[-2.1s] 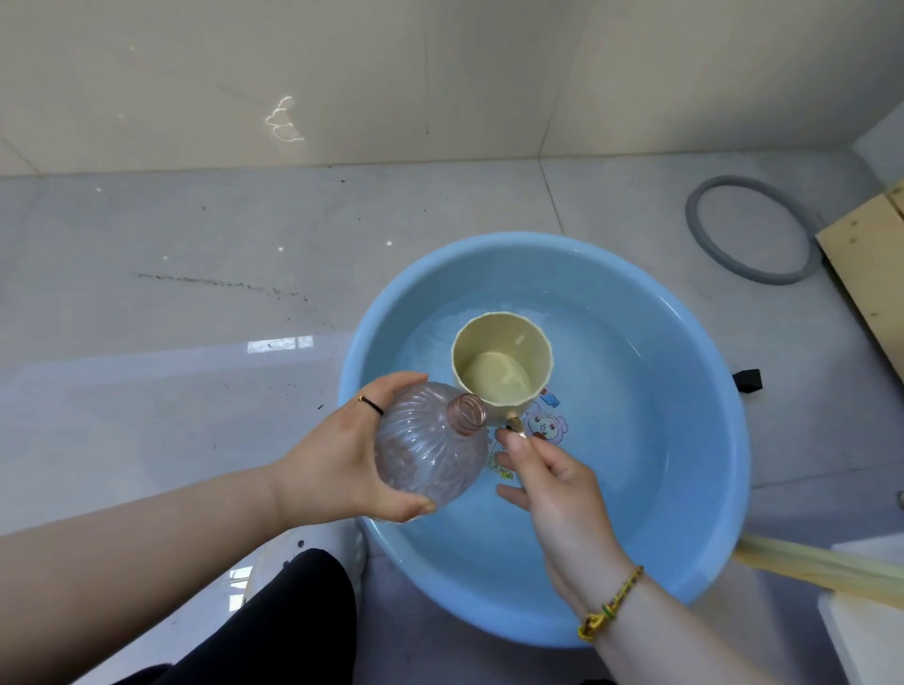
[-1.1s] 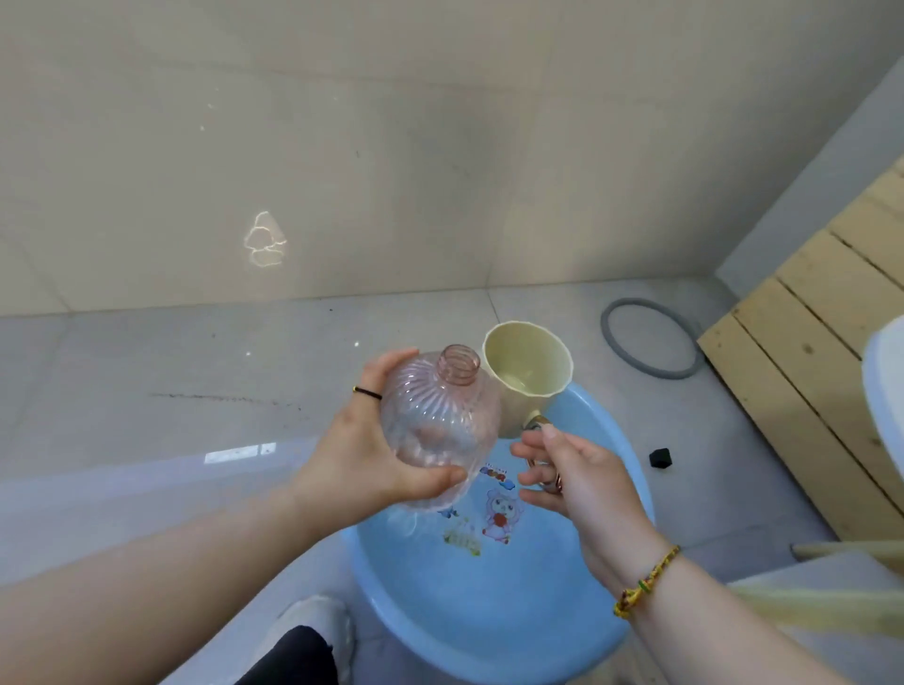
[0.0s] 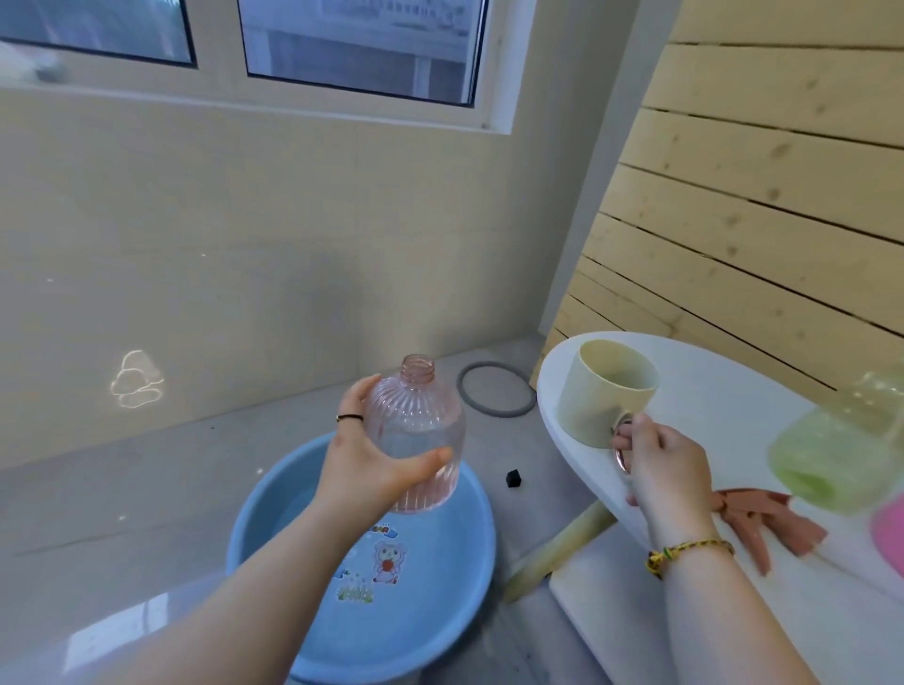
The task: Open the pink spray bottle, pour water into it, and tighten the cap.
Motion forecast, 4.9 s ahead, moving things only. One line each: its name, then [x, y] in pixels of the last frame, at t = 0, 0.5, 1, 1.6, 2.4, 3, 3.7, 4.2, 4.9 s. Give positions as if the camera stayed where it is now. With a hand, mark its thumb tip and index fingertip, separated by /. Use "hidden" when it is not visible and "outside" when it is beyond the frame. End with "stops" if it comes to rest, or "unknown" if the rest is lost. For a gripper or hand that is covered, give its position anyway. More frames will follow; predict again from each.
clear pink ribbed bottle: [415, 436] [448, 452] [547, 501] [731, 529] [829, 568] [839, 570] [815, 563] [827, 563] [820, 562]
salmon pink spray head: [764, 520] [764, 520] [778, 527] outside outside outside outside outside outside
left hand: [456, 449]/[395, 376] [484, 481]/[435, 389] [578, 546]/[537, 437] [782, 599]/[704, 446] [884, 634]/[801, 480] [896, 636]/[819, 491] [851, 612]/[785, 466] [898, 644]/[788, 469] [867, 631]/[797, 479]
right hand: [635, 413]/[606, 433] [664, 407]/[684, 411] [790, 522]/[808, 493] outside outside outside [878, 280]/outside [862, 427]/[896, 400] [819, 485]/[880, 464]

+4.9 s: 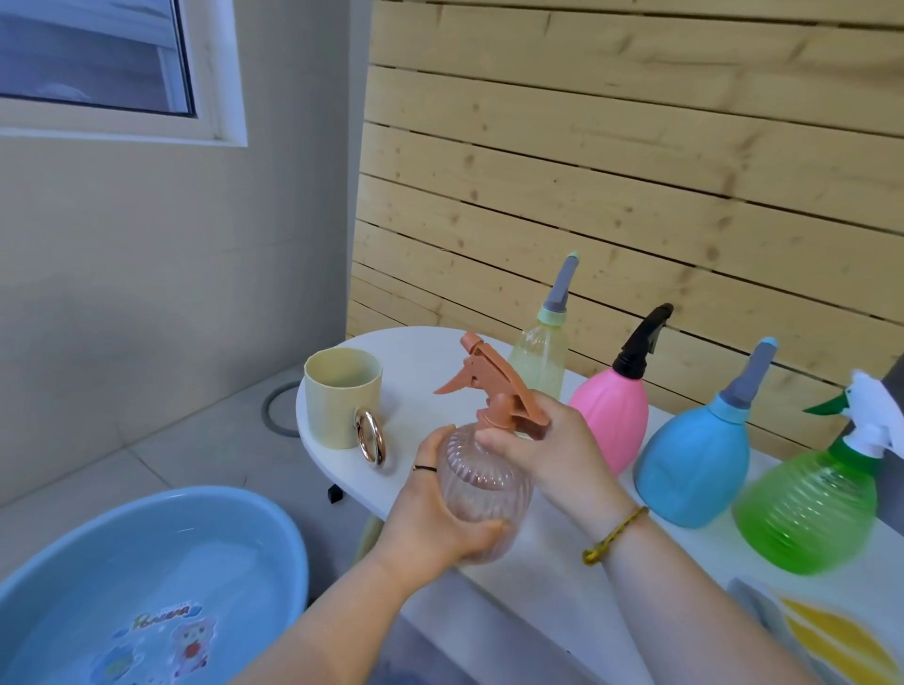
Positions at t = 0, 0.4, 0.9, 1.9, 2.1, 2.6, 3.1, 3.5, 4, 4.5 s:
salmon pink spray head: [493, 381] [493, 393] [495, 393] [501, 391] [505, 393] [505, 391] [511, 391] [510, 385] [510, 386] [514, 378]
left hand: [511, 526]/[468, 429] [507, 526]/[460, 427] [509, 526]/[460, 427] [508, 545]/[474, 421] [504, 543]/[467, 424] [505, 541]/[467, 426] [501, 547]/[474, 433] [499, 544]/[475, 433] [500, 543]/[474, 432] [474, 528]/[454, 430]
right hand: [467, 432]/[487, 406] [479, 442]/[489, 428] [481, 445]/[479, 421] [485, 437]/[485, 405] [474, 438]/[499, 416] [467, 438]/[498, 417] [476, 447]/[492, 424] [474, 434]/[496, 435] [462, 425]/[465, 433] [476, 436]/[500, 434]

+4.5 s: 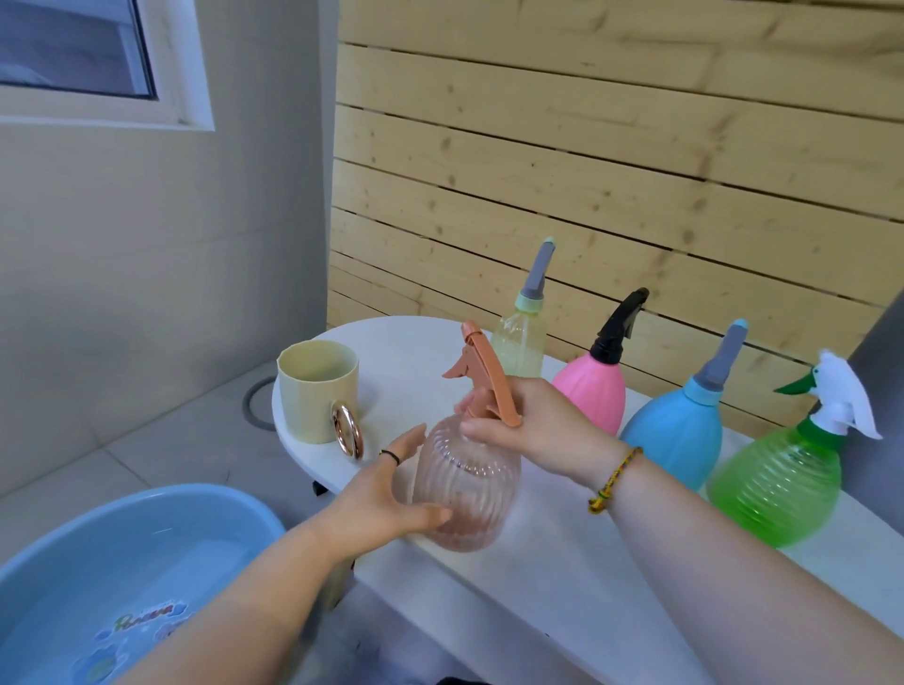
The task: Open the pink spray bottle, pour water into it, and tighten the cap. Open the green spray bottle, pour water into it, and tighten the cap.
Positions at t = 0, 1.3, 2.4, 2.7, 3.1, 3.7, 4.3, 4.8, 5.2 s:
clear pink ribbed bottle: [466, 480] [428, 354] stops
salmon pink spray head: [483, 370] [426, 277] [458, 290] stops
clear pale green bottle: [518, 345] [518, 345] [494, 372] [493, 403] [515, 460] [516, 463] [491, 459] [481, 470] [448, 481]
grey and green spray head: [537, 274] [537, 274] [548, 273] [554, 280] [568, 269] [520, 257] [517, 263] [516, 278] [621, 247]
left hand: [452, 519]/[433, 420] [433, 464]/[425, 422] [435, 462]/[424, 428] [538, 470]/[450, 357] [557, 505]/[497, 398] [550, 501]/[505, 408] [527, 509]/[479, 401] [526, 494]/[475, 414] [481, 526]/[443, 424]
right hand: [452, 427]/[475, 424] [418, 306]/[433, 300] [515, 295]/[524, 292] [501, 297]/[513, 307] [503, 305]/[515, 317] [540, 301]/[506, 307] [510, 319]/[513, 302] [492, 321]/[514, 312] [599, 312]/[548, 298]

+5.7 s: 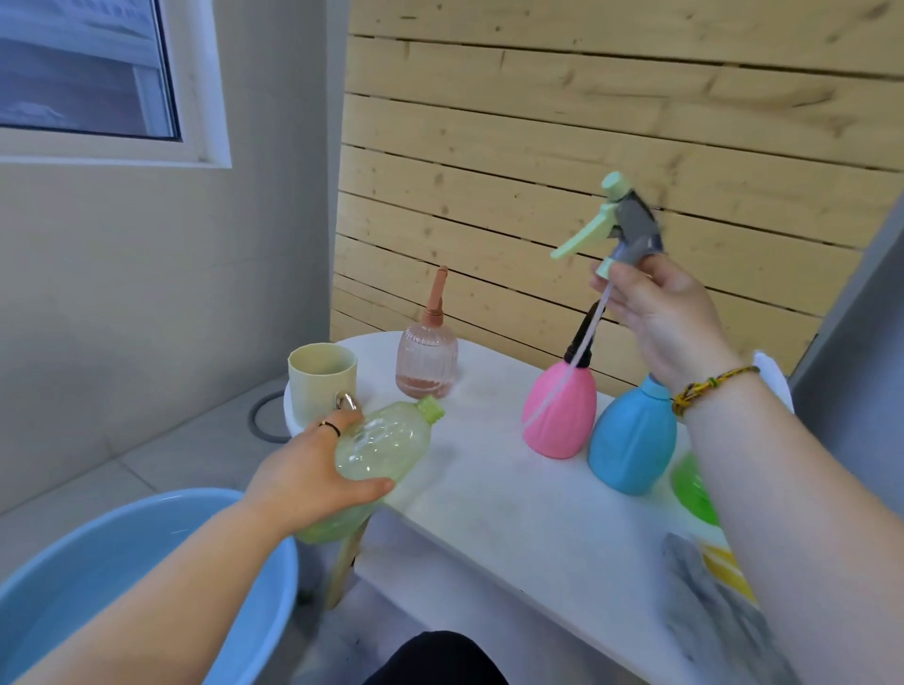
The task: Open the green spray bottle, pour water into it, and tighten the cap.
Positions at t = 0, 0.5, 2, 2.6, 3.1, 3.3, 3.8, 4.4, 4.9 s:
cream mug with ring handle: [322, 381] [322, 381] [273, 371] [164, 543] [212, 557] [216, 560] [212, 574] [179, 577] [154, 559]
clear pale green bottle: [371, 460] [326, 454] [44, 543] [15, 609] [35, 638] [43, 645] [48, 649] stops
grey and green spray head: [624, 226] [465, 416] [448, 444] hidden hidden hidden hidden hidden hidden
left hand: [394, 471]/[365, 402] [367, 467]/[325, 397] [100, 532]/[63, 475] [43, 609]/[19, 557] [53, 650]/[29, 626] [54, 669]/[37, 635] [76, 650]/[56, 595] [79, 650]/[57, 596] [81, 655]/[58, 603]
right hand: [602, 271]/[598, 268] [483, 423]/[485, 432] [316, 384]/[313, 400] [208, 517]/[215, 534] [228, 579]/[233, 584] [234, 584]/[238, 588] [223, 592]/[237, 599] [217, 583]/[220, 592] [199, 566]/[200, 580]

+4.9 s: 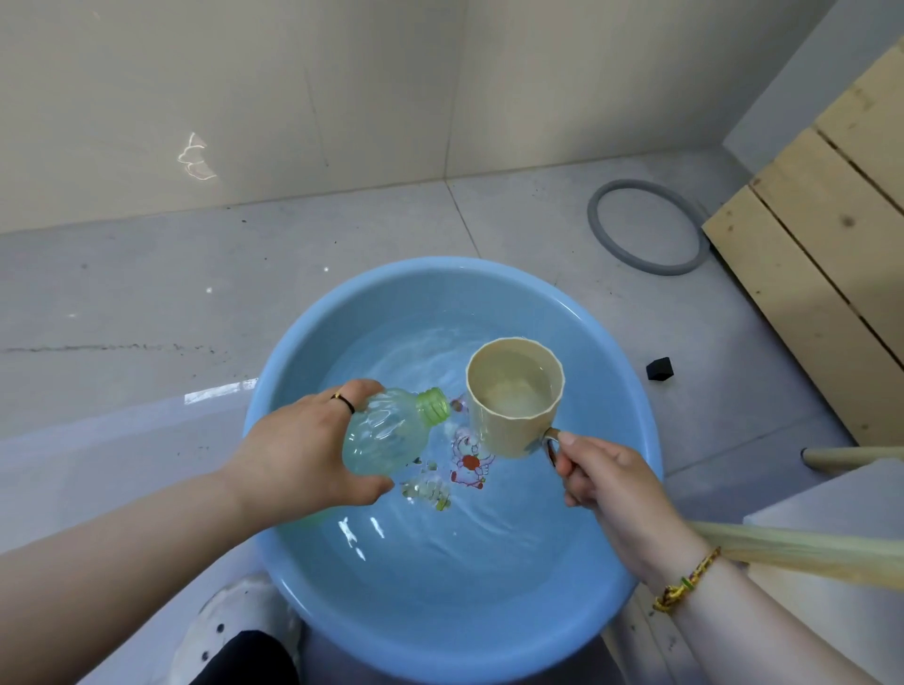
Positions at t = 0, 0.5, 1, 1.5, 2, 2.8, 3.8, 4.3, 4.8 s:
cream mug with ring handle: [513, 394] [497, 385] [498, 379] [499, 378] [502, 379] [500, 371] [508, 359] stops
right hand: [553, 433]/[563, 473] [537, 425]/[566, 486] [547, 426]/[569, 479] [536, 420]/[568, 469] [543, 435]/[567, 464] [547, 433]/[584, 475] [553, 419]/[579, 462] stops

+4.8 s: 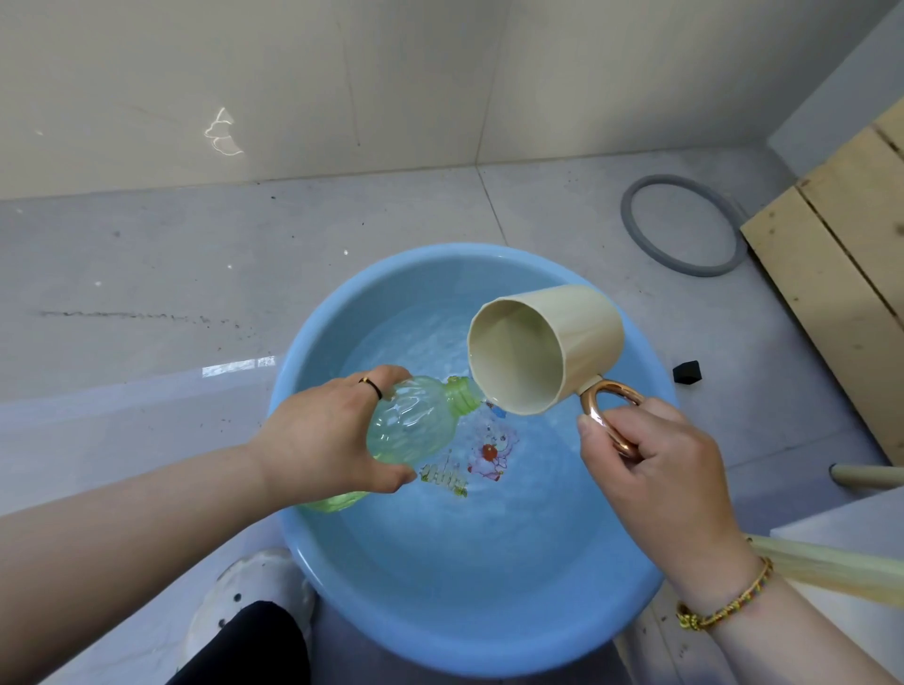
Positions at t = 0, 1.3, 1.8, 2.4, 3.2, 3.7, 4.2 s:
cream mug with ring handle: [544, 347] [546, 335] [550, 326] [552, 316] [547, 328] [561, 401] [525, 431]
right hand: [587, 410]/[619, 464] [588, 403]/[612, 457] [590, 399]/[611, 452] [591, 395]/[608, 440] [564, 408]/[581, 445] [568, 486]/[583, 480] [546, 451]/[570, 490]

